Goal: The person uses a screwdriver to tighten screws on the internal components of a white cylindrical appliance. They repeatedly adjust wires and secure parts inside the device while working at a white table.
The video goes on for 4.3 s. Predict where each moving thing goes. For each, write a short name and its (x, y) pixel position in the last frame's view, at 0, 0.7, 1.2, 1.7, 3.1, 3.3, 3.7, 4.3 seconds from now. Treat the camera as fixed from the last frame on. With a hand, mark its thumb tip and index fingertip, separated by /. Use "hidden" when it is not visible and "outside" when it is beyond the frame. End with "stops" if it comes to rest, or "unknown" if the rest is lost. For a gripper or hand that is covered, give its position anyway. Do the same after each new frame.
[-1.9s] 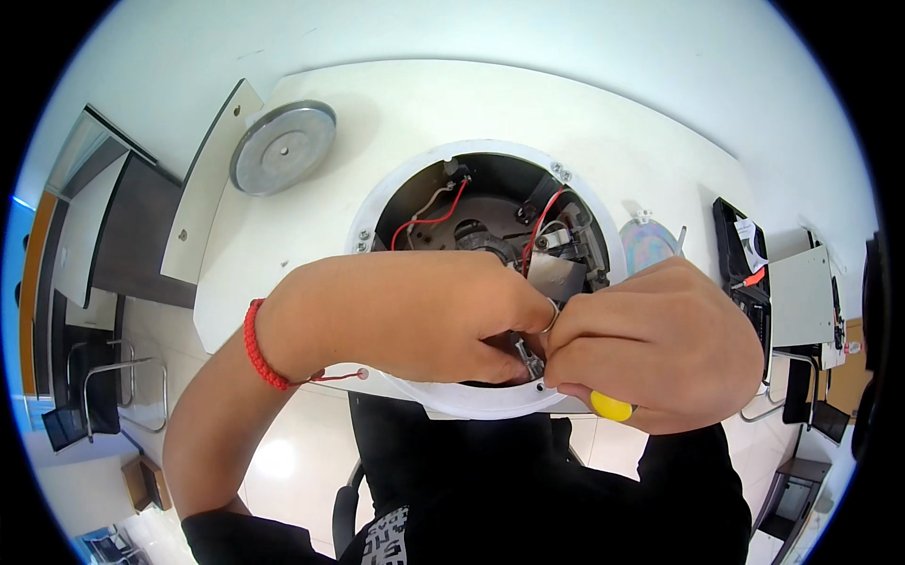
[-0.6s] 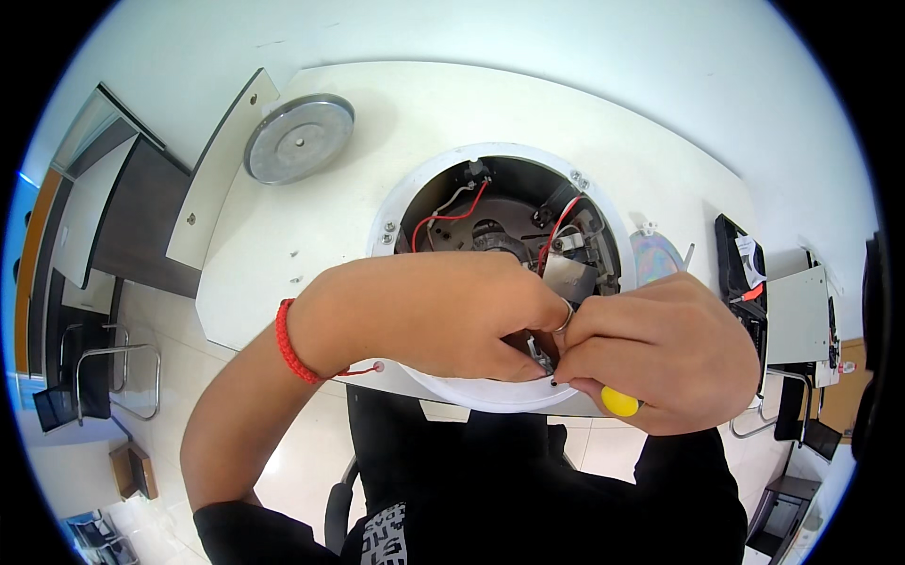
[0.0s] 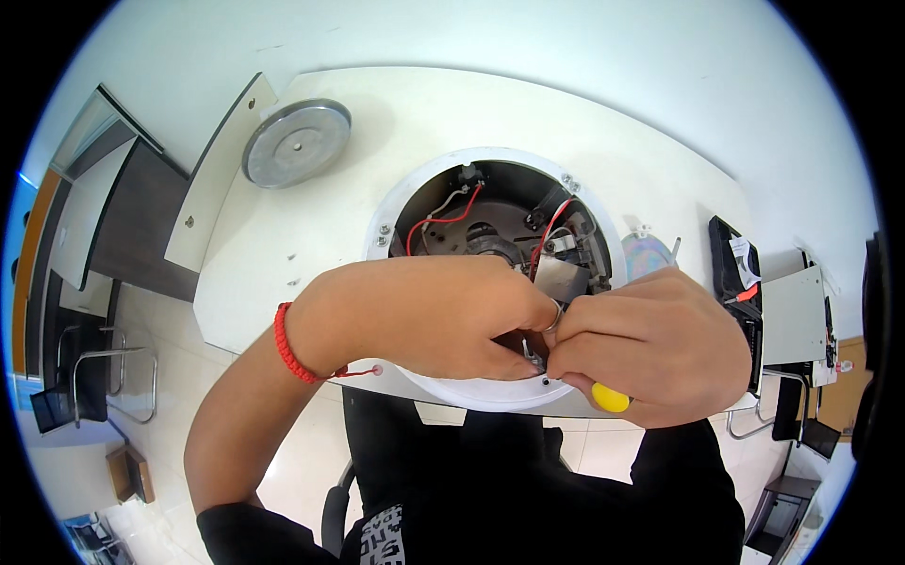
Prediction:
black and yellow screwdriver: (609, 397) (608, 383) (607, 391) (607, 385) (724, 248) (725, 249) (727, 253) (730, 256)
left hand: (526, 373)/(525, 355) (525, 372)/(527, 350) (522, 373)/(528, 352) (523, 372)/(519, 353) (519, 370)/(544, 353) (517, 369)/(541, 353) (520, 371)/(548, 355) (521, 373)/(549, 356)
right hand: (590, 374)/(574, 360) (584, 368)/(571, 356) (588, 374)/(571, 363) (574, 379)/(556, 366) (840, 181)/(815, 139) (839, 181)/(814, 139) (843, 189)/(818, 149) (843, 189)/(817, 149)

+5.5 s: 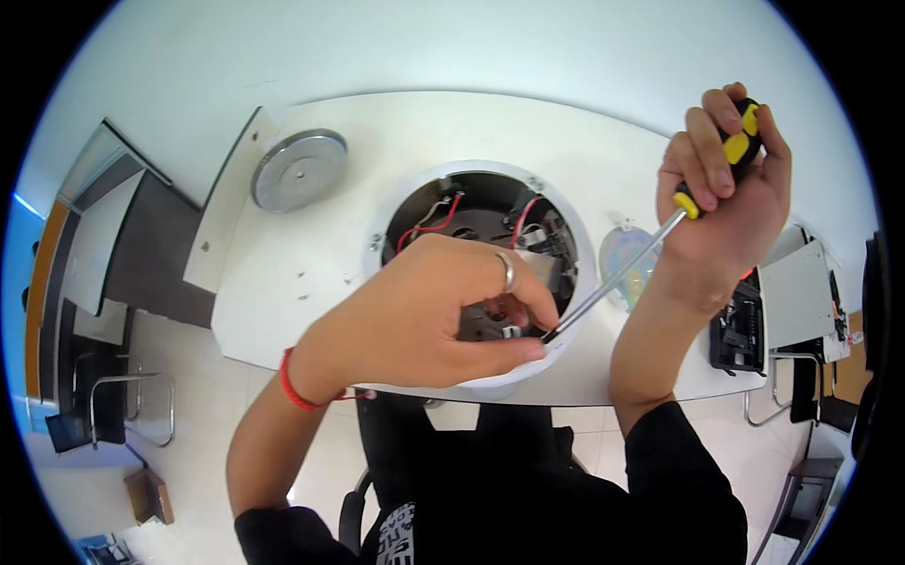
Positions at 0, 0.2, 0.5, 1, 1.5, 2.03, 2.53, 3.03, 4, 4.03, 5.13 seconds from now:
black and yellow screwdriver: (689, 202) (692, 201) (691, 202) (710, 248) (725, 277) (727, 246) (737, 252) (696, 246) (683, 249) (684, 249) (670, 269)
left hand: (522, 342)/(533, 329) (537, 351)/(540, 329) (510, 346)/(514, 327) (495, 344)/(493, 326) (498, 341)/(481, 333) (472, 304)/(487, 259) (500, 353)/(526, 333) (498, 351)/(524, 333) (497, 348)/(528, 333) (497, 348)/(528, 333) (511, 347)/(530, 326)
right hand: (767, 117)/(740, 96) (772, 128)/(748, 107) (777, 145)/(762, 122) (830, 226)/(824, 187) (846, 291)/(843, 228) (832, 258)/(838, 201) (841, 237)/(837, 184) (817, 200)/(782, 109) (815, 194)/(762, 73) (817, 197)/(764, 74) unknown

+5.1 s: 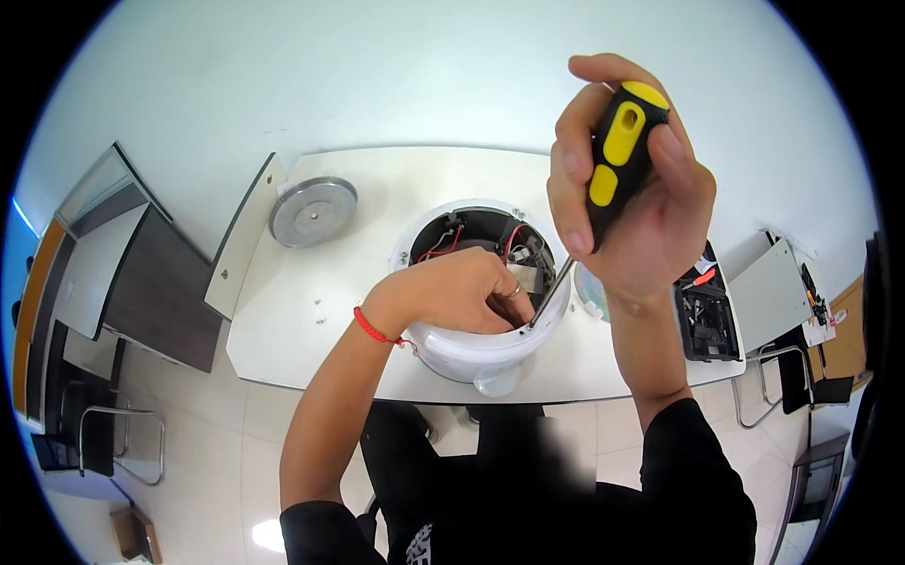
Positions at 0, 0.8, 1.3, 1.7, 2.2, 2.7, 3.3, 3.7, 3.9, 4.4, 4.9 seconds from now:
black and yellow screwdriver: (597, 219) (613, 237) (625, 236) (637, 241) (582, 246) (592, 251) (599, 264) (608, 261) (610, 266) (622, 270) (610, 246)
left hand: (511, 338)/(524, 324) (512, 337)/(529, 321) (507, 334)/(528, 321) (510, 333)/(532, 321) (510, 333)/(525, 320) (508, 331)/(526, 318) (505, 335)/(522, 321) (505, 322)/(521, 311) (507, 346)/(510, 322) (521, 360)/(505, 326) (521, 360)/(504, 328)
right hand: (684, 132)/(571, 58) (705, 169)/(621, 108) (727, 185)/(641, 42) (735, 186)/(666, 87) (675, 196)/(633, 45) (681, 198)/(672, 80) (713, 238)/(673, 105) (676, 243)/(673, 122) (656, 249)/(661, 127) (654, 263)/(690, 110) (679, 206)/(657, 95)

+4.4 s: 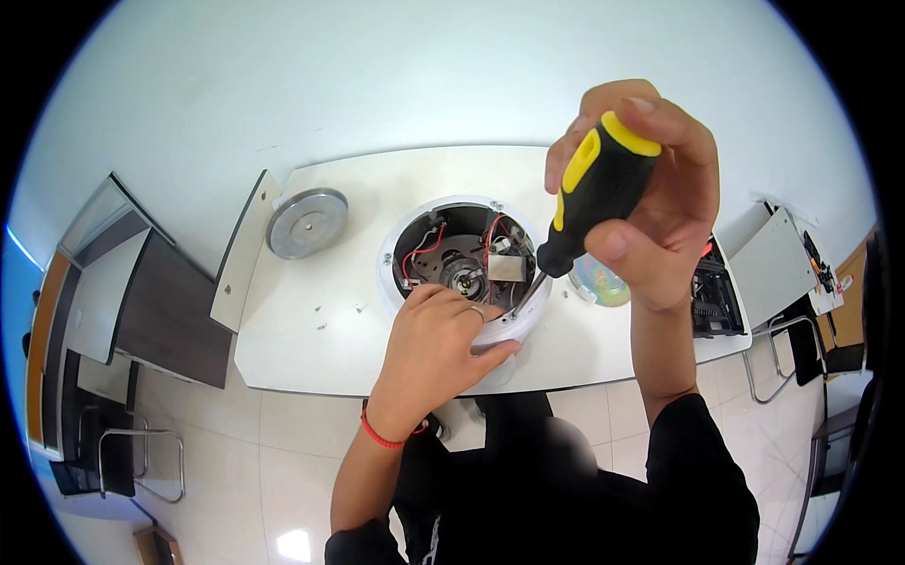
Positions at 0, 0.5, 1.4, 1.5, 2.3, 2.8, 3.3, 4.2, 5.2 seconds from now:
black and yellow screwdriver: (563, 246) (557, 225) (541, 224) (544, 227) (549, 226) (543, 227) (548, 225) (574, 209) (585, 205)
right hand: (599, 236)/(615, 75) (623, 175)/(589, 69) (591, 164)/(549, 74) (571, 169)/(544, 73) (560, 163)/(551, 72) (565, 163)/(525, 81) (558, 147)/(563, 37) (652, 126)/(604, 11) (650, 118)/(608, 29)

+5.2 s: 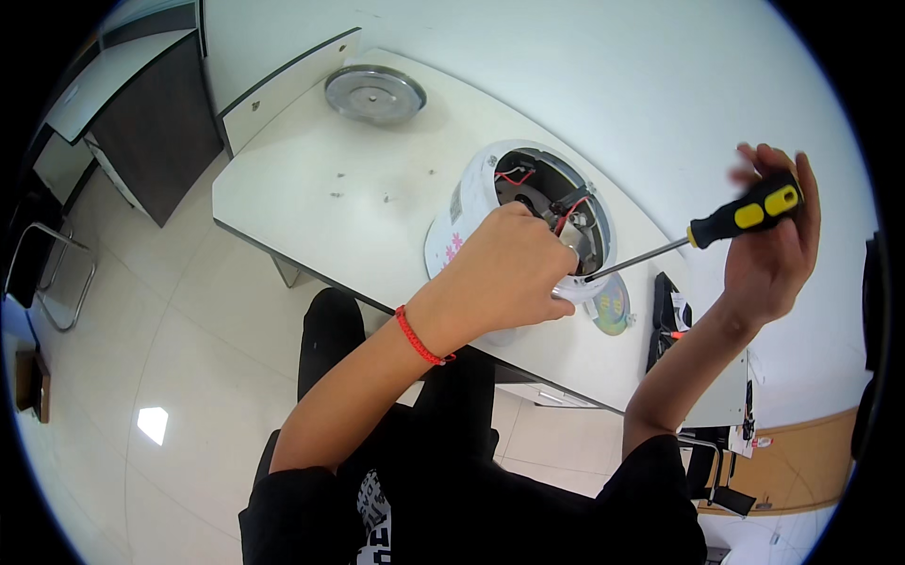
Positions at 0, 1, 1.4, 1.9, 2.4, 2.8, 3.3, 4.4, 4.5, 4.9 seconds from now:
black and yellow screwdriver: (706, 232) (703, 232) (697, 227) (732, 239) (751, 269) (743, 244) (736, 246) (727, 243) stops
left hand: (556, 307)/(553, 275) (573, 305)/(581, 274) (569, 311)/(576, 277) (540, 292)/(548, 257) (530, 301)/(552, 240) (547, 310)/(530, 214) (546, 304)/(541, 228) unknown
right hand: (783, 214)/(791, 155) (785, 214)/(787, 146) (782, 219)/(784, 139) (771, 208)/(783, 141) (789, 215)/(811, 166) (763, 202)/(783, 150) (751, 213)/(776, 159) (754, 189)/(793, 152) (758, 205)/(787, 157) (766, 212)/(787, 153)

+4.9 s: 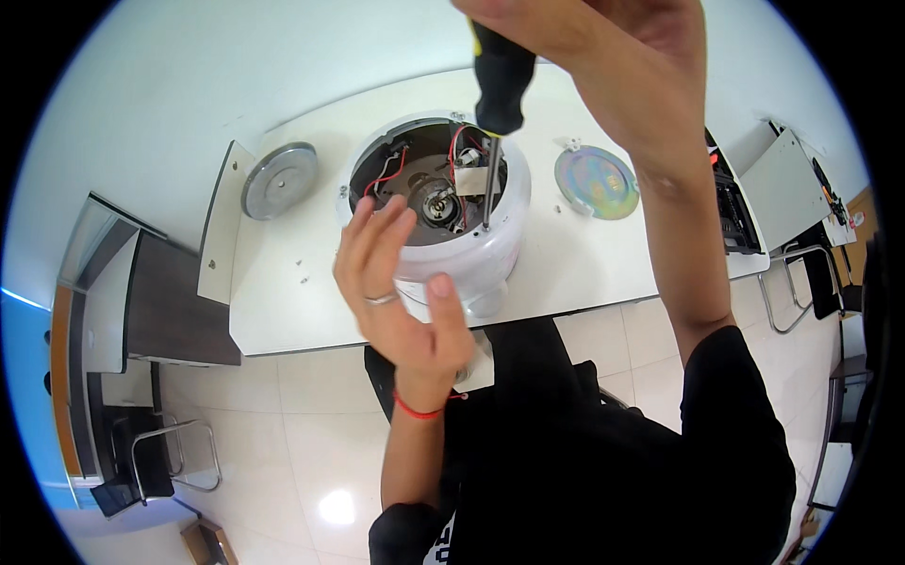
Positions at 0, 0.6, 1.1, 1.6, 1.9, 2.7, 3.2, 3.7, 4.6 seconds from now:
black and yellow screwdriver: (501, 107) (519, 90) (508, 98) (488, 74) (499, 100) (504, 103) (489, 103) (486, 90) (498, 93)
left hand: (446, 269)/(404, 211) (452, 235)/(461, 217) (464, 232)/(468, 211) (492, 108)/(446, 66) (511, 133)/(479, 86) (493, 167)/(490, 137) (500, 177)/(497, 147) (495, 183)/(486, 159) (492, 215)/(476, 188)
right hand: outside (522, 8)/outside (494, 9)/outside outside (450, 9)/outside unknown

